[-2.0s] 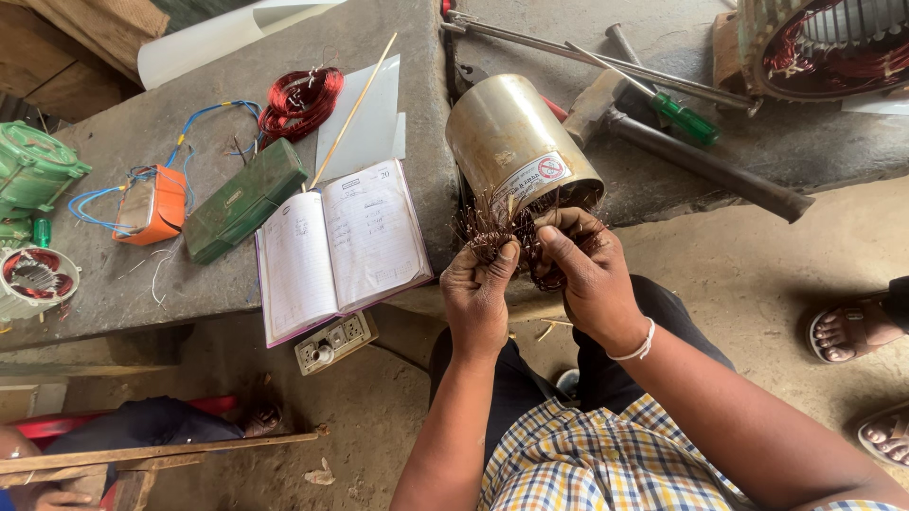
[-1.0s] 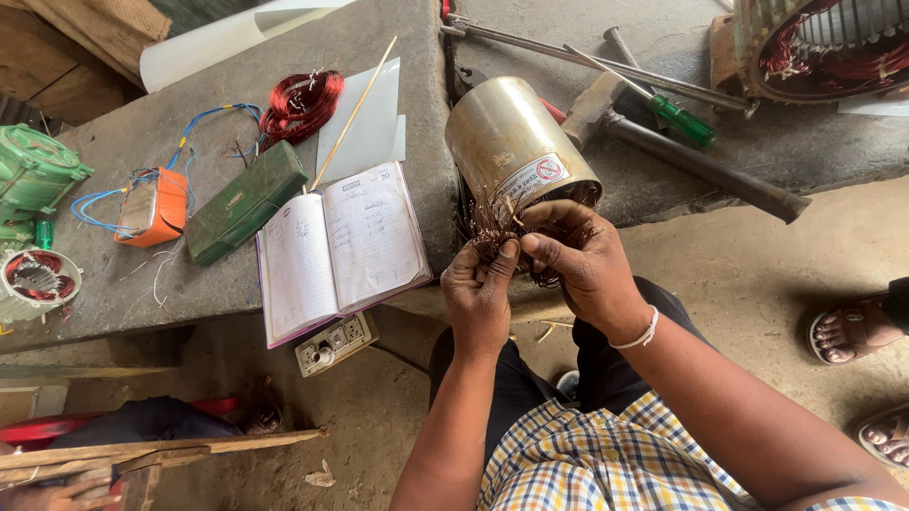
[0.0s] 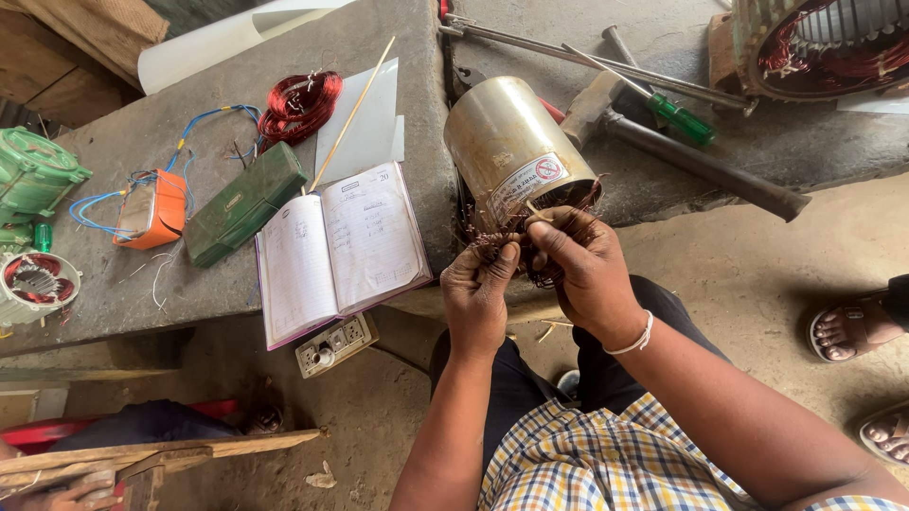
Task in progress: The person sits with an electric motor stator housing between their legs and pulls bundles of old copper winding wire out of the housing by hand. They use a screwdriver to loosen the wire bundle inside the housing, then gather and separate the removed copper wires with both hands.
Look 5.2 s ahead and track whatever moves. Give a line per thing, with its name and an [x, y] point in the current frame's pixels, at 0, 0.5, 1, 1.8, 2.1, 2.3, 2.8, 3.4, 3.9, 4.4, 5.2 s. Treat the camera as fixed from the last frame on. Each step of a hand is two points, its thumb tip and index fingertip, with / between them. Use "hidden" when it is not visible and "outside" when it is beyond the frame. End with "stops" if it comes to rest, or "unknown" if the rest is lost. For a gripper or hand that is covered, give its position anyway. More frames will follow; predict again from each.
right hand: [541, 229]/[534, 223] [524, 238]/[515, 238] [526, 240]/[515, 234] [524, 249]/[522, 241] [533, 240]/[531, 236] [537, 237]/[535, 233] [533, 238]/[528, 234] [527, 237]/[523, 239] [533, 230]/[524, 228] [525, 241]/[522, 238] [536, 233]/[530, 233]

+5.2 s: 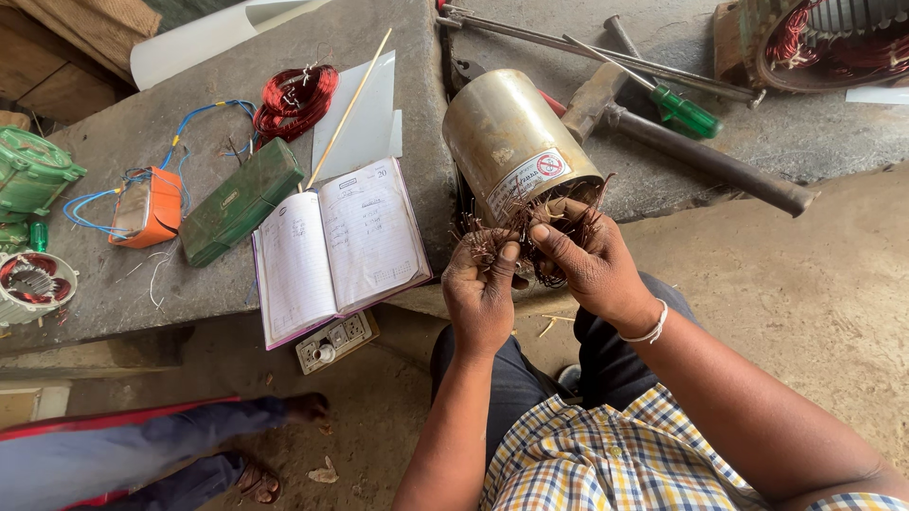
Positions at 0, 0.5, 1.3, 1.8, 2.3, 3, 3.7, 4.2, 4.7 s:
right hand: [536, 230]/[530, 230] [532, 232]/[528, 232] [527, 234]/[520, 231] [528, 234]/[522, 232] [532, 231]/[521, 220] [550, 219]/[546, 217] [550, 235]/[544, 220] [529, 239]/[518, 230] [534, 227]/[524, 227]

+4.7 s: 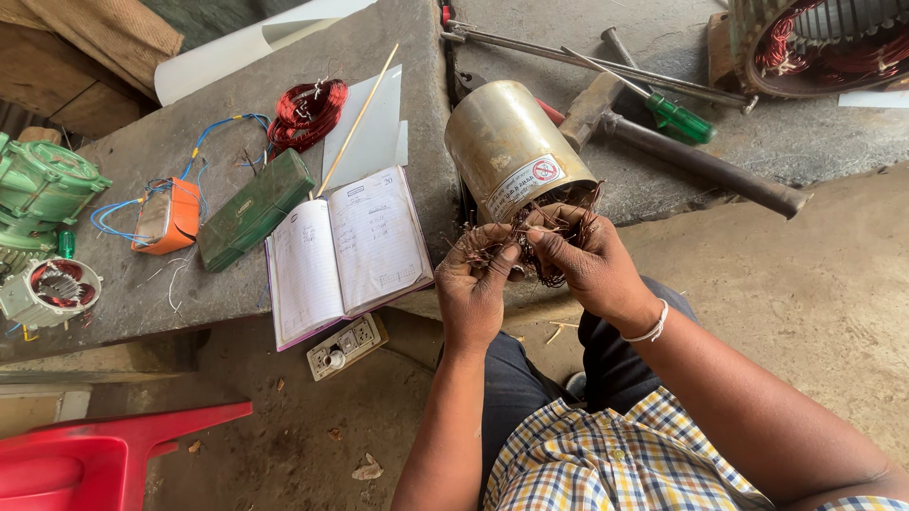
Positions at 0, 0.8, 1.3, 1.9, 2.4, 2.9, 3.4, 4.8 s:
left hand: [511, 248]/[508, 233] [501, 246]/[499, 237] [506, 243]/[488, 222] [503, 243]/[478, 218] [492, 249]/[481, 233] [504, 251]/[500, 243] [515, 249]/[512, 237] [507, 246]/[511, 241]
right hand: [535, 232]/[525, 232] [535, 243]/[529, 228] [520, 248]/[517, 242] [526, 240]/[524, 241] [540, 232]/[535, 228] [547, 233]/[547, 227] [544, 225]/[538, 224] [530, 236]/[525, 236]

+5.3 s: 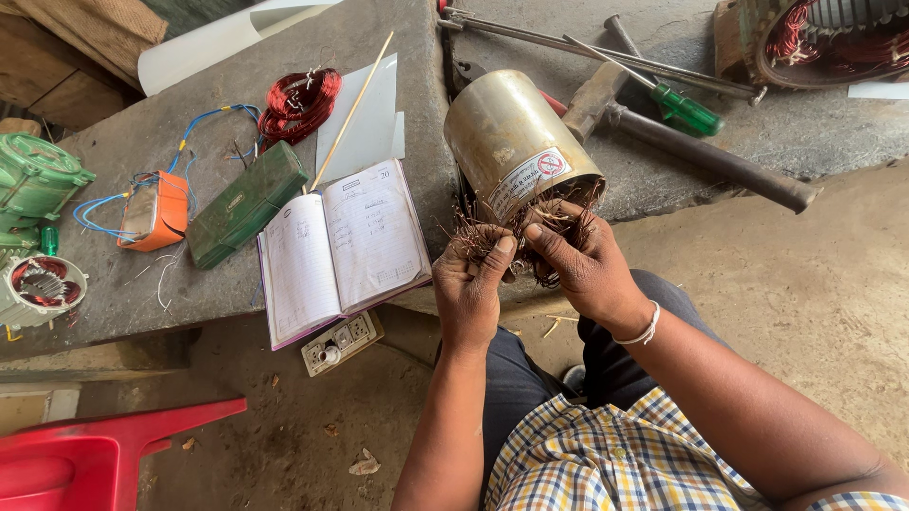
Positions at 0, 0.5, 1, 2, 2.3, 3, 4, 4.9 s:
right hand: [531, 230]/[522, 228] [547, 213]/[542, 214] [540, 224]/[530, 217] [530, 234]/[523, 230] [542, 226]/[535, 222] [542, 221]/[540, 222] [537, 235]/[539, 220] [537, 227]/[527, 222]

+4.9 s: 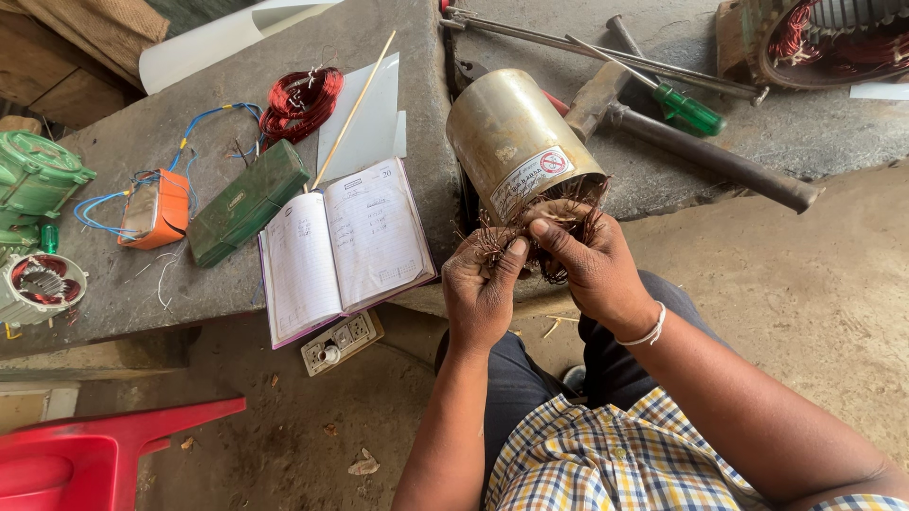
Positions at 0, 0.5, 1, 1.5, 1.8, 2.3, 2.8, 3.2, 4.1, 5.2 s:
bundle of old copper winding wire: [525, 236] [526, 234] [527, 232] [532, 236] [531, 235] [531, 231] [535, 230] [543, 225] stops
left hand: [521, 241]/[528, 235] [519, 242]/[526, 234] [525, 243]/[528, 231] [516, 248]/[506, 237] [515, 246]/[513, 238] [521, 248]/[516, 234] [527, 243]/[525, 238] [525, 248]/[518, 236] [525, 242]/[525, 241] [517, 247]/[514, 235]
right hand: [539, 226]/[529, 221] [541, 223]/[530, 229] [530, 233]/[521, 231] [549, 217]/[541, 216] [544, 220]/[537, 211] [543, 218]/[537, 216] [541, 231]/[531, 224] [546, 225]/[539, 216] [547, 223]/[545, 201] [542, 240]/[534, 224]

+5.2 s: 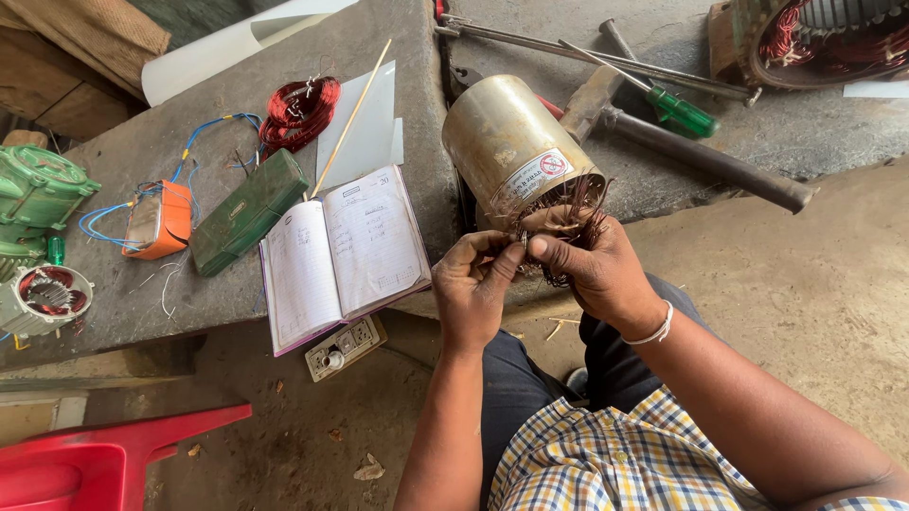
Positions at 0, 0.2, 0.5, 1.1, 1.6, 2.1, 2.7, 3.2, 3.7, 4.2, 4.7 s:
left hand: [515, 250]/[512, 239] [528, 252]/[523, 242] [508, 252]/[508, 241] [504, 245]/[505, 237] [509, 251]/[510, 240] [494, 241]/[499, 238] [514, 243]/[513, 236] [501, 242]/[505, 231] [518, 243]/[518, 232] [504, 239]/[507, 229] [503, 237]/[509, 227]
right hand: [539, 243]/[532, 227] [532, 247]/[526, 235] [539, 243]/[532, 233] [552, 217]/[543, 206] [538, 239]/[531, 235] [563, 219]/[553, 222] [547, 227]/[539, 230] [552, 227]/[546, 221] [537, 238]/[535, 228] [550, 222]/[548, 229] [555, 210]/[554, 221]

